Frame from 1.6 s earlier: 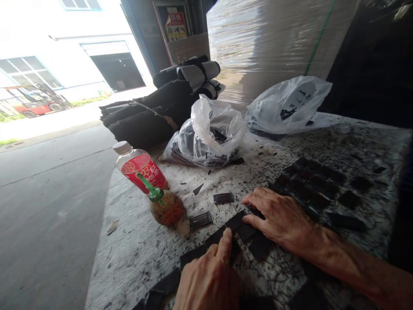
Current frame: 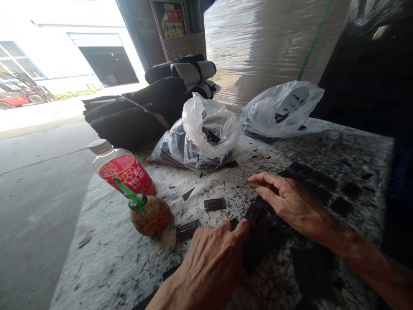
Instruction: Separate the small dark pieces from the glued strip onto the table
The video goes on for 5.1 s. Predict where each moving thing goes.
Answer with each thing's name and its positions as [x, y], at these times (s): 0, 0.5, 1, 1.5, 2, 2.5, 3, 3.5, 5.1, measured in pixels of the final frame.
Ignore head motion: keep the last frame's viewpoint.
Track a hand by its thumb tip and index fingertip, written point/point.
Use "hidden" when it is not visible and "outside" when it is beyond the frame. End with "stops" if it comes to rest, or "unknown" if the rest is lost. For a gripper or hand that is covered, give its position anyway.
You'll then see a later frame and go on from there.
small dark rectangular piece: [253, 214] [246, 212] stops
small dark rectangular piece: hidden hidden hidden hidden [214, 239] [214, 307] outside outside outside
left hand: [227, 249]/[245, 238] [230, 253]/[243, 241] [229, 245]/[241, 244] [227, 241]/[241, 226] [214, 231]/[218, 220] [227, 305]/[225, 262] unknown
right hand: [258, 187]/[247, 183] [267, 209]/[254, 207] [258, 209]/[252, 210] [254, 198]/[252, 204] [258, 193]/[251, 193] outside outside outside/[257, 306] outside

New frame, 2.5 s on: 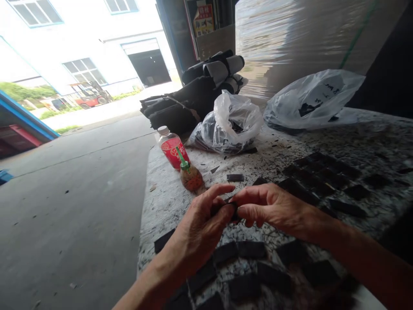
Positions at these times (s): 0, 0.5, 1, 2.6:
small dark rectangular piece: [231, 208] [242, 238] [272, 237] [274, 276]
left hand: [238, 204]/[239, 193] [249, 256]/[251, 234] [249, 270]/[249, 250] outside
right hand: [236, 214]/[226, 211] [246, 238]/[247, 238] [260, 227]/[258, 227] [276, 271]/[263, 271]

